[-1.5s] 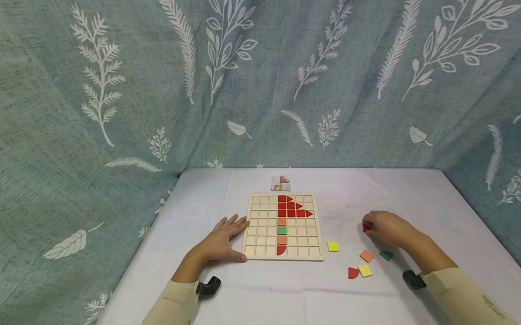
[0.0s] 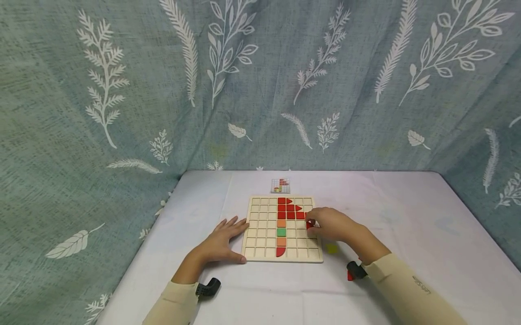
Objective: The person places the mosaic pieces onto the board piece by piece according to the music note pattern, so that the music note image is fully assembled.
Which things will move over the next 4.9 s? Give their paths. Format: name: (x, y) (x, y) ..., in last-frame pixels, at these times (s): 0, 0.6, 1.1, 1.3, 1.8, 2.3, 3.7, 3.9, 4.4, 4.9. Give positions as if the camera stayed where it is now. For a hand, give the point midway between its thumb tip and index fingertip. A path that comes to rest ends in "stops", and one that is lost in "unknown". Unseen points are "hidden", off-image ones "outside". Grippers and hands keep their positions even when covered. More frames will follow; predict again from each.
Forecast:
red quarter-circle tile: (310, 225) (290, 227) (279, 229) (275, 230) (271, 230) stops
right hand: (297, 229) (278, 232) (267, 233) (263, 233) (259, 233) (258, 233) (260, 231) (264, 226) (285, 224) (309, 227)

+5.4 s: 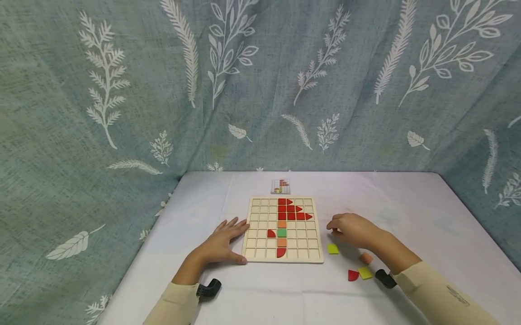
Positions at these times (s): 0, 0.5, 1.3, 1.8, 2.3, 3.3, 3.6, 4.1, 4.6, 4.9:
right hand: (321, 233) (332, 239) (355, 245) (358, 253) (356, 262) (355, 262) (355, 263) (354, 266) (359, 265) (370, 262)

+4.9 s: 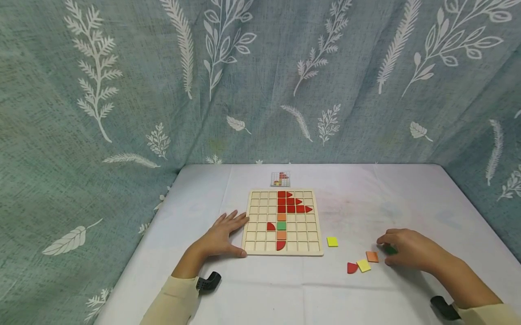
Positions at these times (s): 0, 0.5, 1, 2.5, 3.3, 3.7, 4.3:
yellow square tile: (364, 265) (364, 265) (364, 265) (357, 267) (339, 247) (303, 237) (277, 231)
right hand: (370, 256) (374, 253) (363, 257) (346, 265) (326, 248) (291, 240) (265, 236)

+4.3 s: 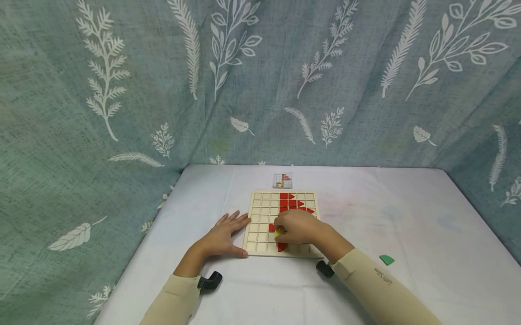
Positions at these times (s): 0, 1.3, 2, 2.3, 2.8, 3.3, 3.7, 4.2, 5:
right hand: (267, 237) (262, 239) (262, 238) (263, 238) (273, 231) (299, 230) (317, 236) (327, 245) (323, 244)

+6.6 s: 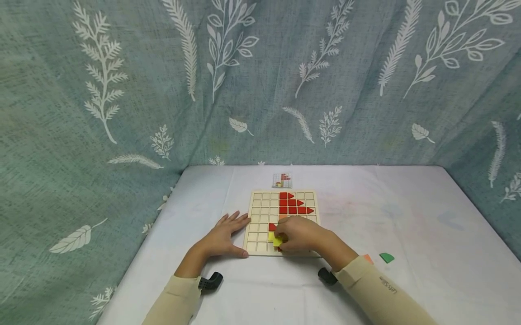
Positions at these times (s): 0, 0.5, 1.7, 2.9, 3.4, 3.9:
right hand: (269, 243) (265, 247) (260, 247) (291, 240) (322, 239) (346, 241)

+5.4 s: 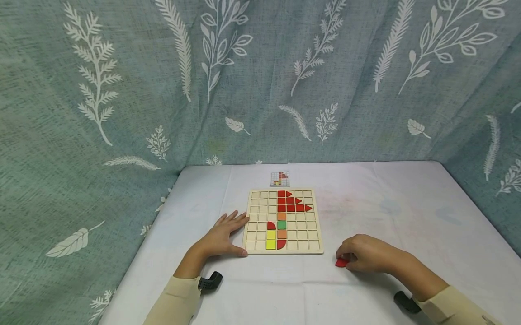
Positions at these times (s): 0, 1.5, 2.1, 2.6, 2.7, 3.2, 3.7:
red quarter-circle tile: (342, 263) (345, 249) (347, 253) (341, 249) (338, 247) (319, 233) (301, 227)
right hand: (332, 262) (333, 254) (337, 254) (331, 250) (327, 248) (308, 235) (290, 230)

